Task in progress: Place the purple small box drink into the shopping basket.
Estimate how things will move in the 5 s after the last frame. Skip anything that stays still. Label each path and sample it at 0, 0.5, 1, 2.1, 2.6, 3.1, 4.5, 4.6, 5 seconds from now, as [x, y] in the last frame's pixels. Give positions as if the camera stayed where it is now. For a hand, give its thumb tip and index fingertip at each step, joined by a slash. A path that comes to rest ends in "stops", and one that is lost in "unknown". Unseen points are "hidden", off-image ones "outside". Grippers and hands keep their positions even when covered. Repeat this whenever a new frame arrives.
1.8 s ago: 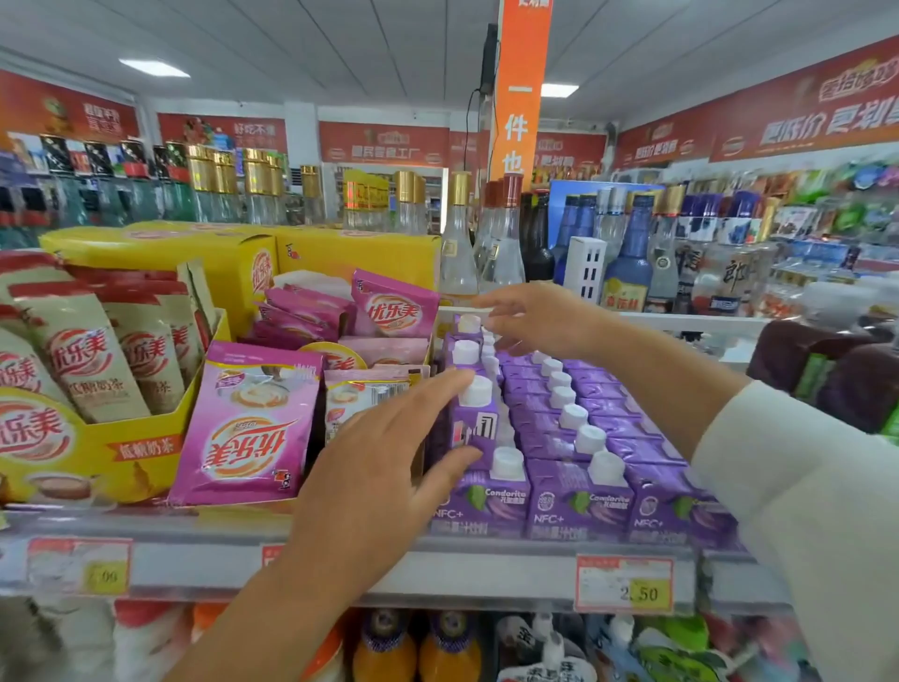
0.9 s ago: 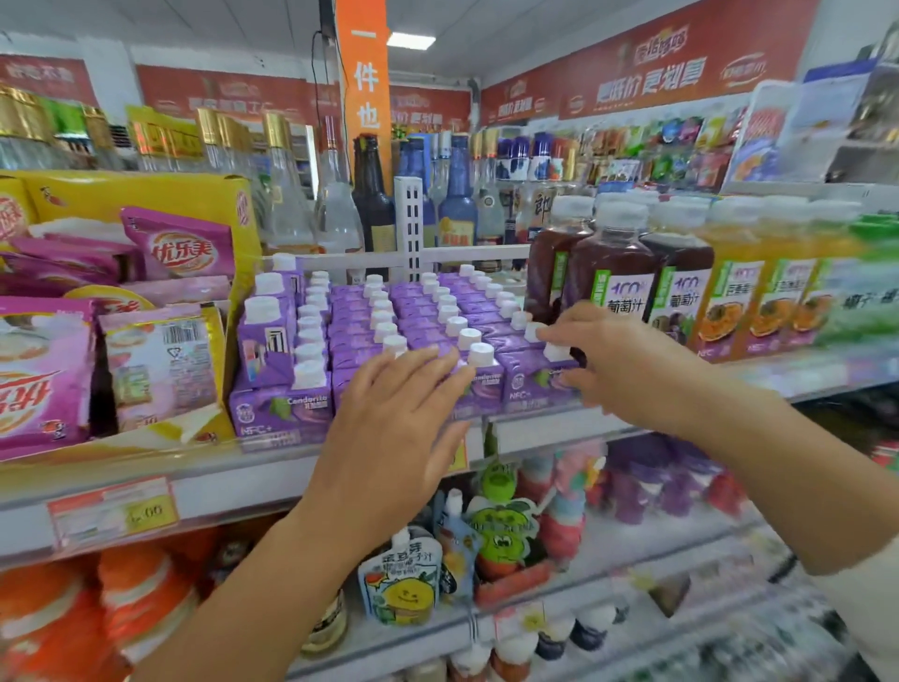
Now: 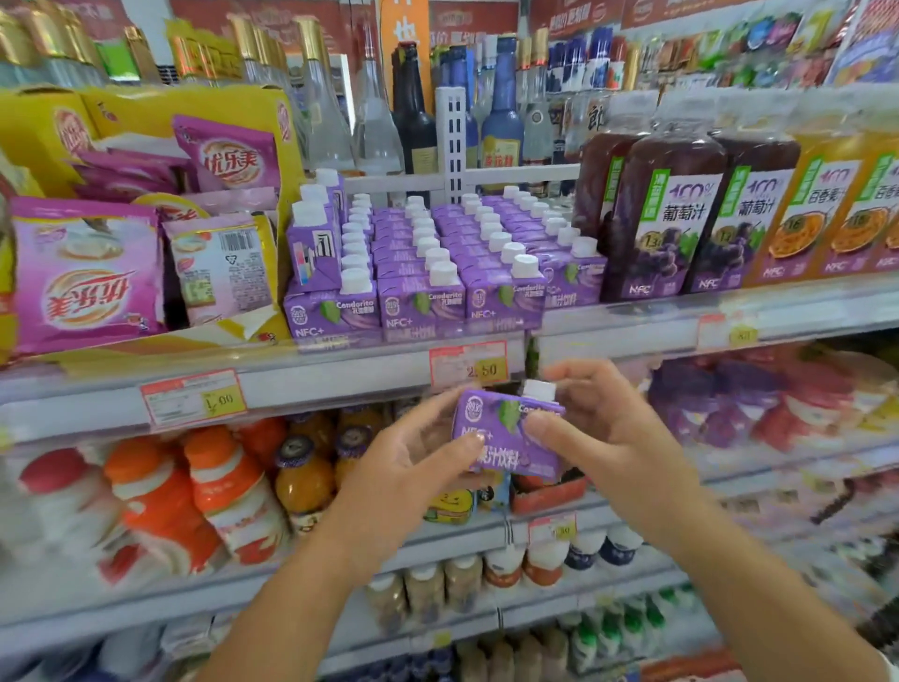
purple small juice carton with white cap: [507, 432] [462, 486] [476, 483] [474, 498] [487, 492] [475, 500] [588, 279] [583, 288] [578, 295]
left hand: [493, 437]/[485, 388] [438, 503]/[443, 458] [428, 473]/[461, 457] [447, 514]/[460, 468] [465, 496]/[466, 459] [455, 531]/[451, 472] [491, 331]/[478, 276] [491, 332]/[478, 275] [503, 310]/[494, 258]
right hand: [535, 423]/[536, 381] [487, 494]/[486, 428] [498, 479]/[507, 470] [513, 490]/[498, 452] [461, 539]/[492, 448] [501, 524]/[492, 475] [613, 278]/[603, 236] [602, 286]/[593, 241] [580, 219]/[556, 213]

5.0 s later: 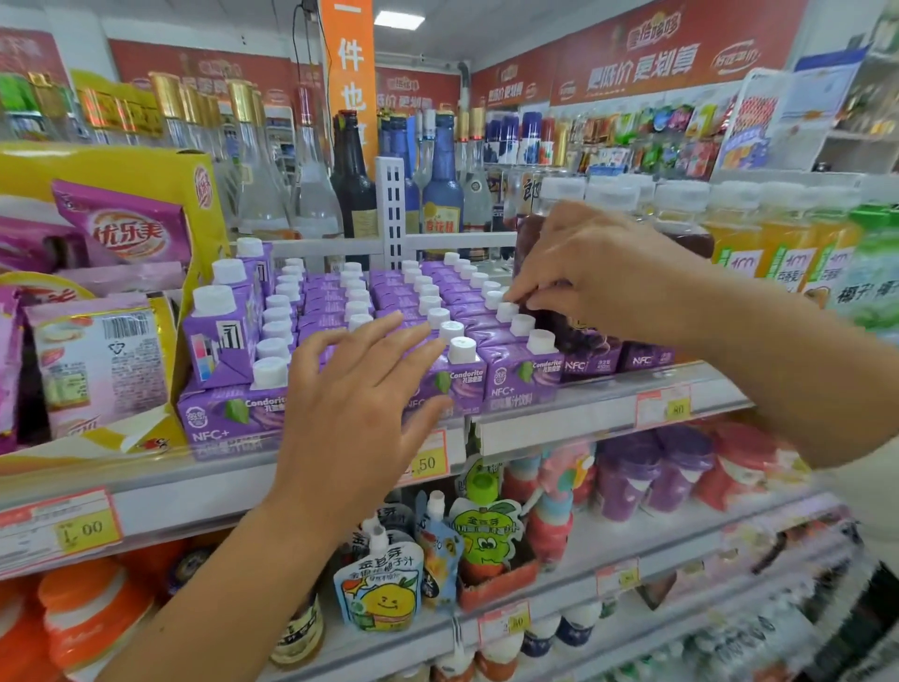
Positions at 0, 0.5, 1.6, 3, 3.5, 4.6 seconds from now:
purple small juice carton with white cap: [500, 337] [504, 339] [378, 598] [401, 590] [417, 616] [493, 307]
left hand: [442, 395]/[432, 338] [437, 392]/[424, 348] [330, 609]/[360, 555] [369, 629]/[381, 551] [388, 635]/[394, 544] [402, 397]/[377, 326]
right hand: [519, 300]/[495, 293] [521, 324]/[493, 321] [406, 613]/[403, 527] [415, 611]/[429, 523] outside/[401, 580] [518, 281]/[496, 278]

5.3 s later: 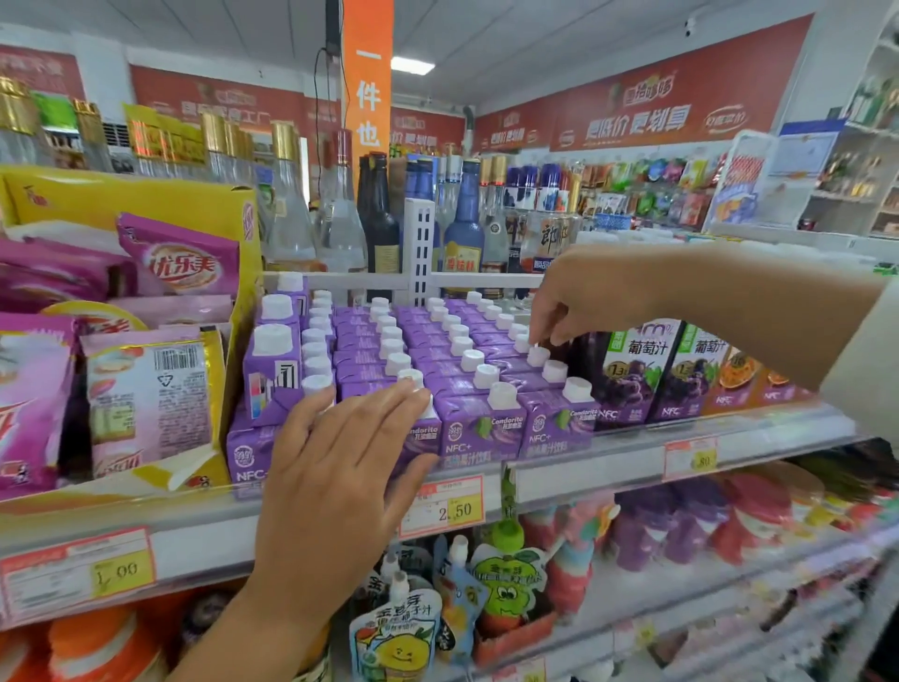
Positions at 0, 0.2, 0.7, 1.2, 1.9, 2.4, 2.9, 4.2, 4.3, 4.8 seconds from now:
purple small juice carton with white cap: [518, 366] [518, 366] [517, 359] [523, 433] outside [444, 659] [438, 660] [461, 638] [466, 613] [533, 316]
left hand: [429, 455]/[413, 390] [428, 452]/[413, 387] [428, 450]/[413, 387] [484, 506]/[443, 396] outside/[407, 637] [441, 680]/[424, 607] outside/[415, 614] [437, 681]/[434, 591] [444, 648]/[437, 557] [412, 445]/[390, 396]
right hand: [543, 338]/[524, 341] [535, 346]/[511, 343] [526, 334]/[516, 338] [540, 383]/[525, 381] outside/[480, 607] outside/[426, 626] [483, 652]/[467, 595] [499, 641]/[473, 592] [504, 608]/[479, 558] [544, 283]/[539, 284]

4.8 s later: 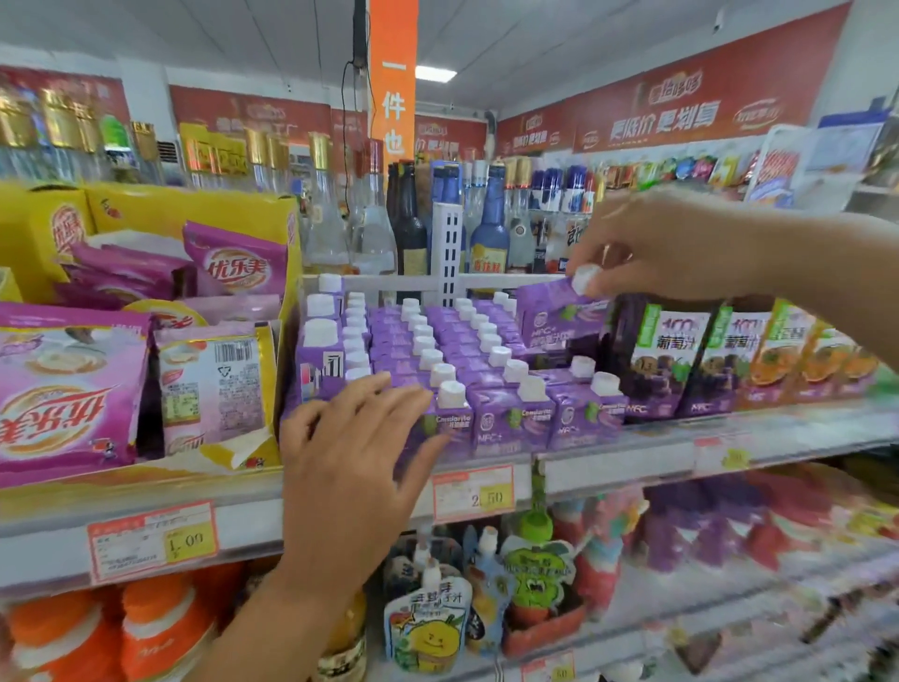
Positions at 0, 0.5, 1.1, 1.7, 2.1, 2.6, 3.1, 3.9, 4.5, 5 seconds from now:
purple small juice carton with white cap: [562, 312] [556, 343] [546, 363] stops
purple small juice carton with white cap: [537, 352] [537, 352] [537, 352] [533, 338] [548, 349] [444, 595] [472, 626] [474, 647] [480, 652] [473, 654]
left hand: [447, 434]/[426, 388] [443, 432]/[424, 395] [439, 436]/[419, 398] [438, 438]/[421, 398] [449, 446]/[427, 382] [418, 629]/[409, 552] [420, 665]/[443, 615] [431, 671]/[435, 601] [444, 658]/[453, 607] outside/[439, 598]
right hand: [573, 281]/[568, 282] [563, 316]/[551, 311] [558, 321]/[533, 324] [543, 312]/[529, 313] [568, 301]/[552, 308] [477, 636]/[473, 549] outside/[472, 579] [510, 664]/[482, 607] outside/[476, 591] outside/[478, 623]

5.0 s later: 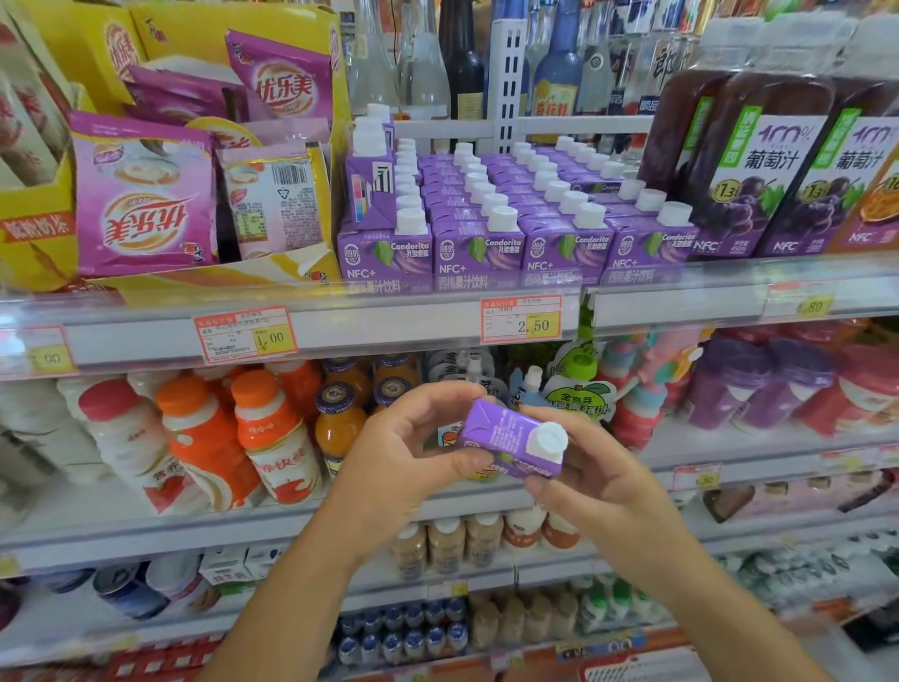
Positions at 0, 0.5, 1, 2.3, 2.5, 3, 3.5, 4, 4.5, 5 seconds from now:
purple small juice carton with white cap: [511, 440] [556, 317] [623, 134] [593, 189] stops
purple small juice carton with white cap: [594, 183] [594, 183] [594, 183] [594, 183] [597, 159] [586, 191] [504, 377] [512, 397] [503, 409] [510, 411]
left hand: [488, 461]/[483, 397] [562, 344]/[545, 262] [494, 262]/[481, 224] [487, 260]/[476, 228] [488, 262]/[477, 227] [491, 255]/[476, 192] [472, 392]/[469, 347] [471, 406]/[492, 396] [469, 425]/[482, 387] [459, 406]/[488, 393]
right hand: [524, 478]/[517, 414] [593, 321]/[571, 290] [638, 96]/[622, 99] [611, 172]/[595, 163] [614, 122]/[604, 127] [607, 122]/[597, 134] [532, 382]/[540, 336] [471, 445]/[523, 357] [542, 403]/[529, 375] [473, 460]/[524, 367]

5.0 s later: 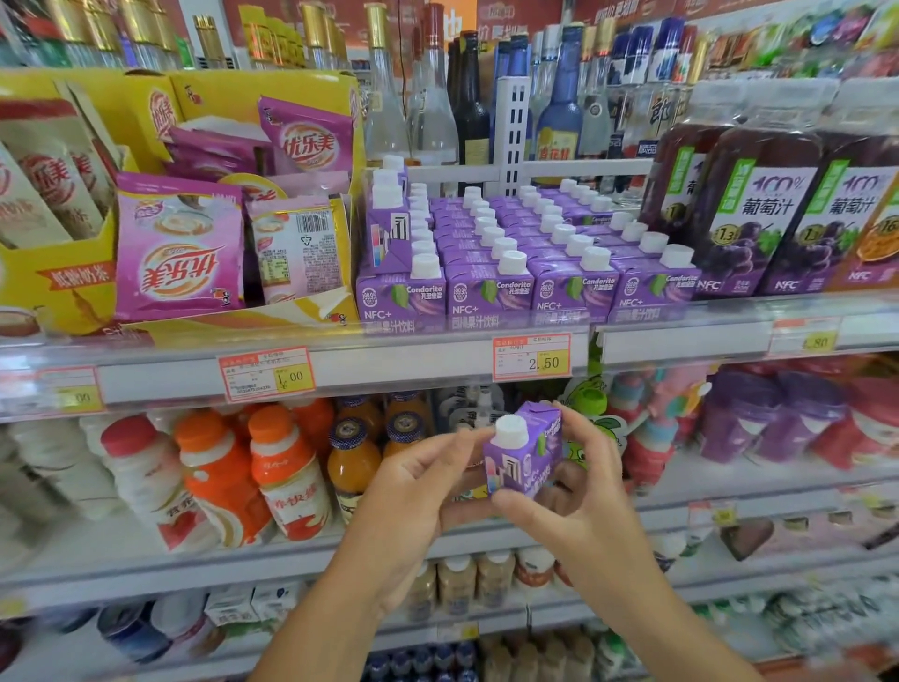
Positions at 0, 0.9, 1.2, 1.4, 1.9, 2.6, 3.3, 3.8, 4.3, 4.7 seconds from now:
purple small juice carton with white cap: [524, 450] [525, 466] [533, 463] [566, 390] [601, 161] [588, 221] stops
purple small juice carton with white cap: [584, 215] [584, 215] [584, 215] [584, 215] [584, 215] [584, 215] [584, 215] [576, 146] [532, 399] [508, 437]
left hand: [473, 445]/[501, 431] [499, 506]/[499, 439] [520, 465]/[515, 421] [555, 404]/[537, 339] [481, 276]/[458, 246] [471, 288]/[459, 270] [473, 285]/[459, 273] [471, 284]/[458, 244] [511, 390]/[494, 351] [464, 447]/[486, 422]
right hand: [489, 500]/[536, 405] [547, 496]/[541, 448] [567, 445]/[547, 428] [602, 371]/[571, 350] [619, 131]/[611, 132] [612, 197]/[595, 200] [601, 209]/[587, 208] [591, 111]/[578, 119] [551, 350]/[538, 341] [524, 456]/[536, 429]

